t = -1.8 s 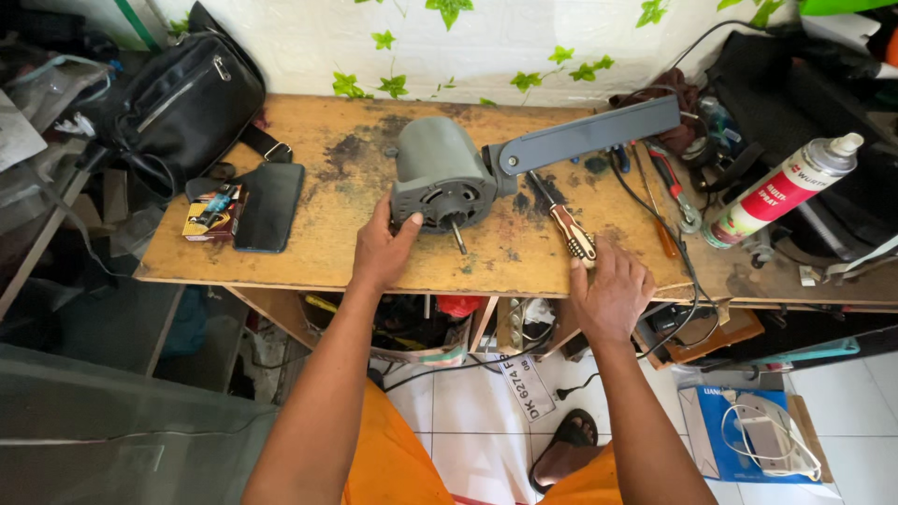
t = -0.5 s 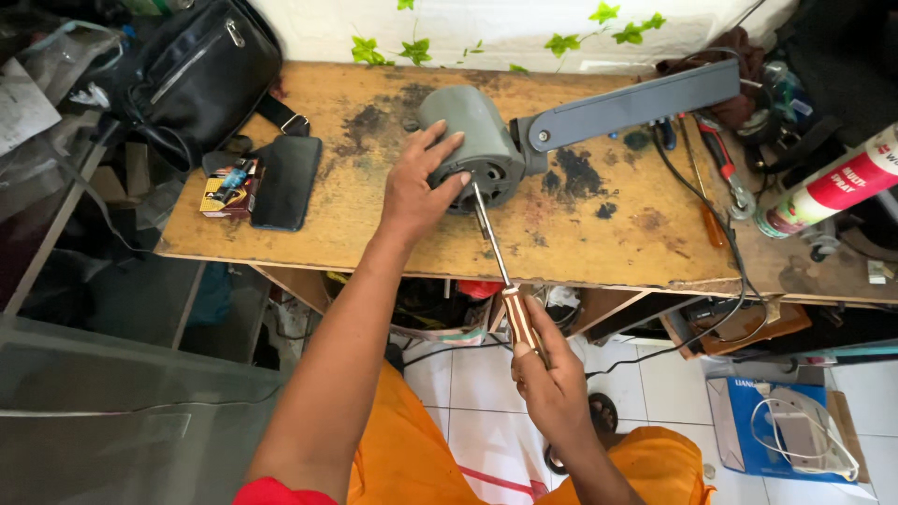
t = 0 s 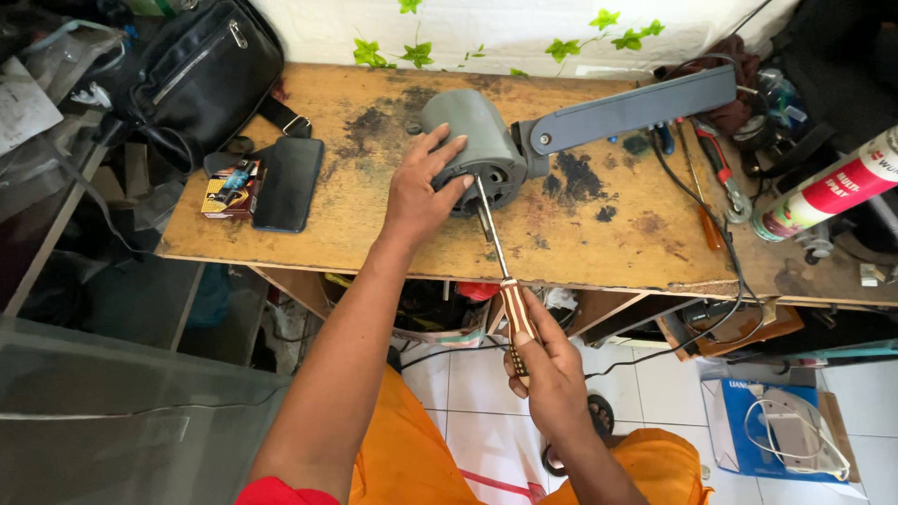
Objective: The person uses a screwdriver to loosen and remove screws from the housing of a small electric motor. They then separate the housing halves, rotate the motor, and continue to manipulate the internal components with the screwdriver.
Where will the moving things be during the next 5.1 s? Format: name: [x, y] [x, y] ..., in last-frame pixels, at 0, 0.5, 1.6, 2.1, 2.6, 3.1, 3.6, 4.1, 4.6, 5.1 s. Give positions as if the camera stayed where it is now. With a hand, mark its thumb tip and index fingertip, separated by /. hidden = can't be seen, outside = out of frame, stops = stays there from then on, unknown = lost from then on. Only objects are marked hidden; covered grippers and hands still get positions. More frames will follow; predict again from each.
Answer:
screwdriver with brown and cream handle: [509, 288] [513, 288] [509, 287] [511, 288] [507, 288] [509, 288] [516, 290] [527, 275] [515, 271] [516, 286]
left hand: [467, 179]/[463, 140] [466, 178]/[464, 140] [465, 180]/[464, 144] [468, 183]/[464, 142] [468, 182]/[463, 142] [470, 184]/[463, 143] [458, 177]/[448, 146] [458, 161]/[447, 129] [463, 166]/[448, 132] [464, 182]/[451, 145]
right hand: [521, 335]/[523, 289] [537, 331]/[522, 293] [526, 328]/[514, 289] [528, 328]/[517, 289] [525, 328]/[517, 289] [529, 328]/[513, 291] [536, 329]/[526, 290] [535, 316]/[535, 271] [524, 318]/[527, 279] [527, 327]/[528, 283]

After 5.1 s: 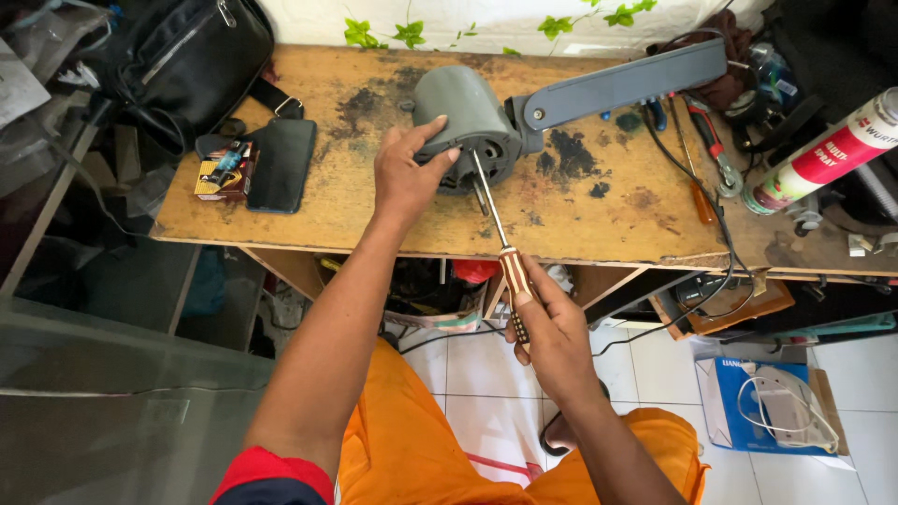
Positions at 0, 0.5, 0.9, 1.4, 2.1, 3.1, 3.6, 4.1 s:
screwdriver with brown and cream handle: [509, 257] [507, 267] [546, 294] [545, 296] [527, 313] [516, 265] [513, 260] [511, 253]
left hand: [457, 158]/[443, 121] [470, 186]/[482, 187] [467, 190]/[472, 203] [480, 267]/[487, 267] [490, 281]/[491, 283] [463, 156]/[450, 125] [467, 155]/[447, 125] [457, 158]/[449, 116]
right hand: [521, 296]/[522, 255] [527, 308]/[520, 269] [572, 330]/[553, 285] [590, 331]/[558, 294] [576, 345]/[543, 311] [529, 300]/[529, 264] [516, 304]/[530, 257] [513, 296]/[527, 247]

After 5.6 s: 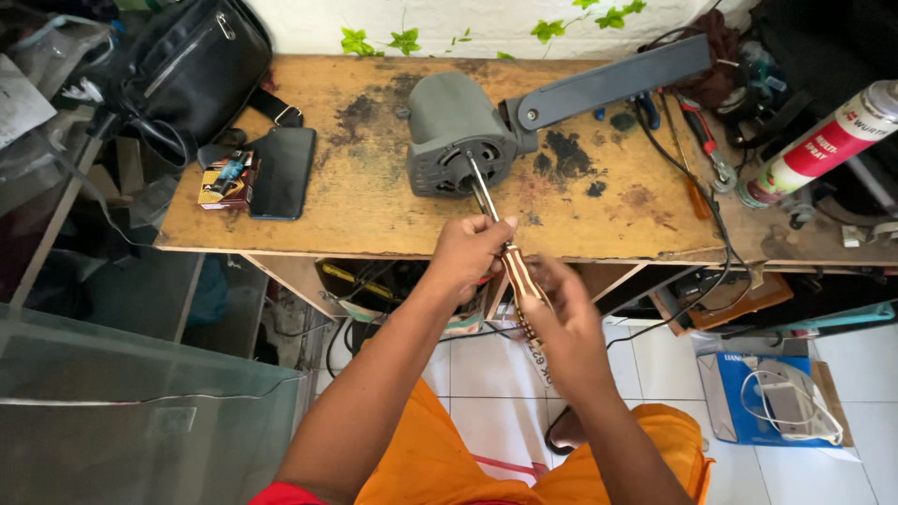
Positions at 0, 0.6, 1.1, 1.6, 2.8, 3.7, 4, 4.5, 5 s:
screwdriver with brown and cream handle: [511, 255] [520, 247] [519, 244] [525, 241] [533, 245] [518, 254] [510, 249] [534, 247] [501, 273]
left hand: [516, 224]/[505, 239] [438, 162]/[441, 131] [446, 168]/[442, 133] [436, 167]/[442, 132] [440, 165]/[444, 132] [446, 163]/[468, 143] [445, 165]/[466, 143] [452, 163]/[470, 144] [488, 189]/[486, 188]
right hand: [526, 296]/[536, 257] [530, 299]/[540, 271] [524, 307]/[564, 266] [571, 285]/[571, 265] [547, 269]/[559, 246] [514, 276]/[524, 248] [502, 241]/[496, 258] [526, 215]/[507, 232] [495, 252]/[480, 250]

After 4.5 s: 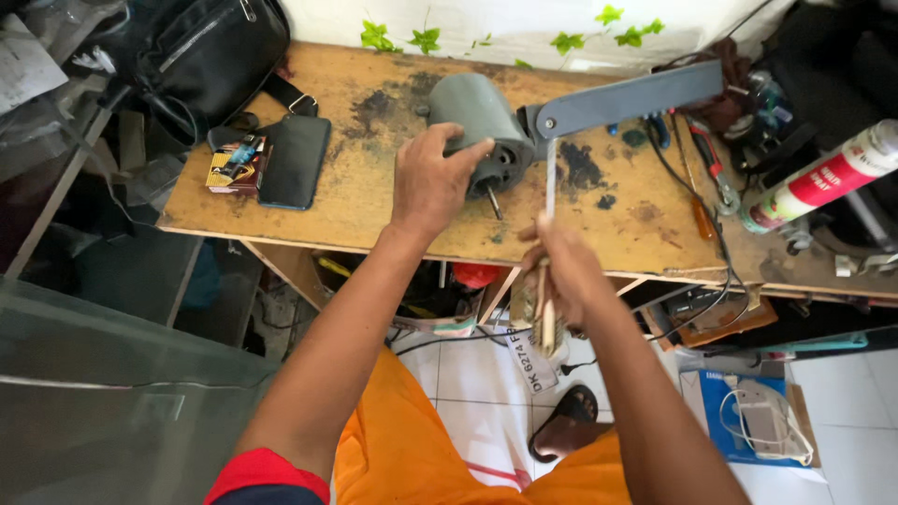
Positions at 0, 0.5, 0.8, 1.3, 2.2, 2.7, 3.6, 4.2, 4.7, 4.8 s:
screwdriver with brown and cream handle: [547, 252] [511, 277] [507, 269] [509, 263] [517, 258] [510, 260] [503, 262] stops
left hand: [469, 164]/[489, 146] [503, 192]/[501, 191] [488, 191]/[490, 197] [492, 183]/[492, 191] [496, 177]/[501, 191] [505, 184]/[498, 196] [504, 184]/[492, 197] [507, 194]/[494, 205] [509, 190]/[487, 216] [505, 190]/[488, 218]
right hand: [542, 221]/[521, 237] [507, 255]/[492, 253] [506, 248]/[493, 242] [507, 247]/[496, 233] [525, 256]/[507, 244] [521, 294]/[524, 263] [521, 297]/[517, 269] [496, 301]/[514, 261] [493, 311]/[503, 280] [509, 302]/[498, 291]

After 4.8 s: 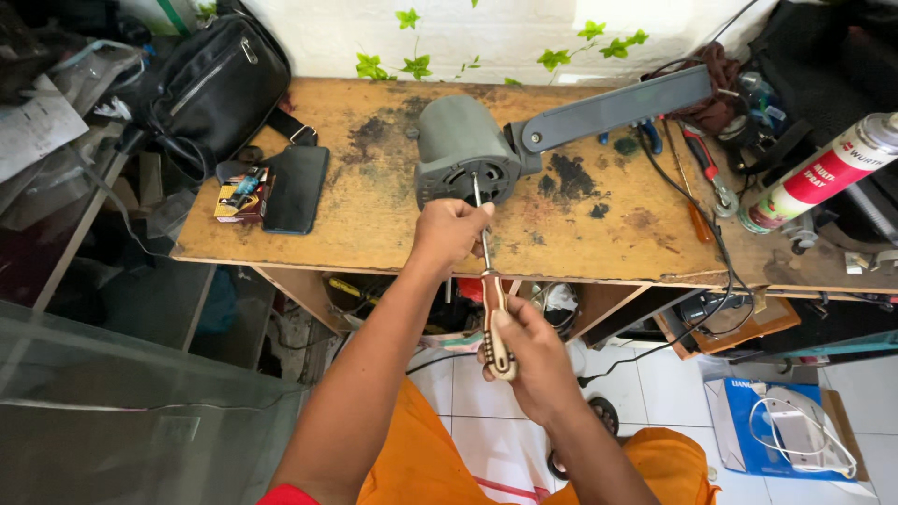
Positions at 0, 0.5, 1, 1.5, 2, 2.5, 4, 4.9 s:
screwdriver with brown and cream handle: [490, 276] [492, 277] [497, 278] [499, 275] [500, 277] [499, 278] [508, 276] [516, 295]
left hand: [492, 205]/[476, 233] [498, 217]/[479, 246] [500, 219]/[489, 243] [496, 220]/[489, 241] [501, 229]/[498, 248] [494, 226]/[487, 243] [477, 170]/[473, 174] [479, 169]/[472, 173]
right hand: [497, 314]/[488, 304] [492, 322]/[489, 305] [497, 337]/[503, 303] [498, 338]/[509, 301] [507, 322]/[511, 290] [523, 319]/[503, 293] [511, 282]/[503, 269] [515, 301]/[506, 286]

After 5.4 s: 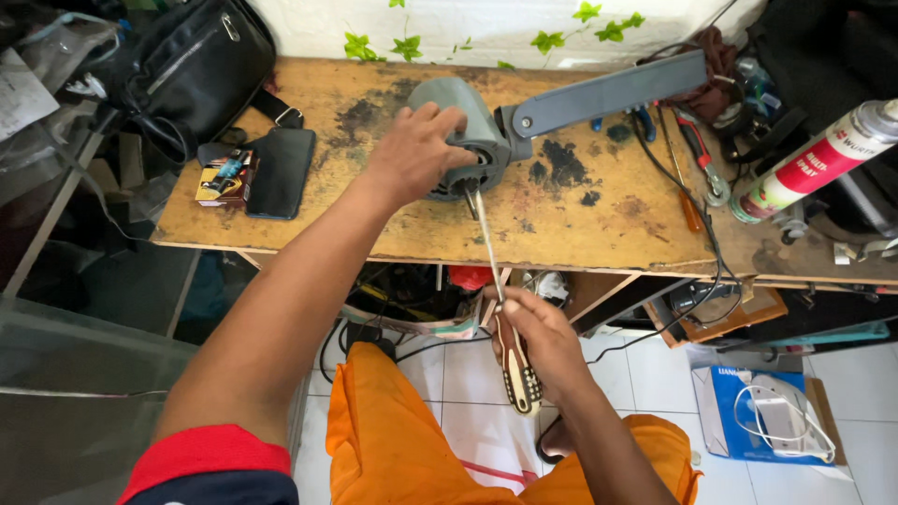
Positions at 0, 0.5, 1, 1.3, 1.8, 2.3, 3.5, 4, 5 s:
grey electric fan motor with mounting arm: [460, 135] [460, 137] [459, 137] [458, 136] [464, 142] [464, 142] [464, 142] [464, 140] [486, 159]
screwdriver with brown and cream handle: [502, 304] [498, 321] [501, 331] [508, 336] [539, 361] [605, 409] [561, 363] [528, 341] [538, 311]
left hand: [460, 155]/[463, 157] [467, 161]/[462, 159] [464, 162]/[462, 170] [461, 150]/[456, 156] [568, 196]/[568, 195] [658, 224]/[662, 240] [435, 200]/[399, 153] [436, 180]/[430, 131] [452, 154]/[437, 113]
right hand: [511, 307]/[491, 292] [499, 323]/[482, 311] [504, 334]/[484, 321] [509, 339]/[490, 327] [543, 361]/[527, 346] [610, 412]/[594, 393] [561, 370]/[549, 349] [525, 344]/[525, 317] [533, 321]/[530, 281]

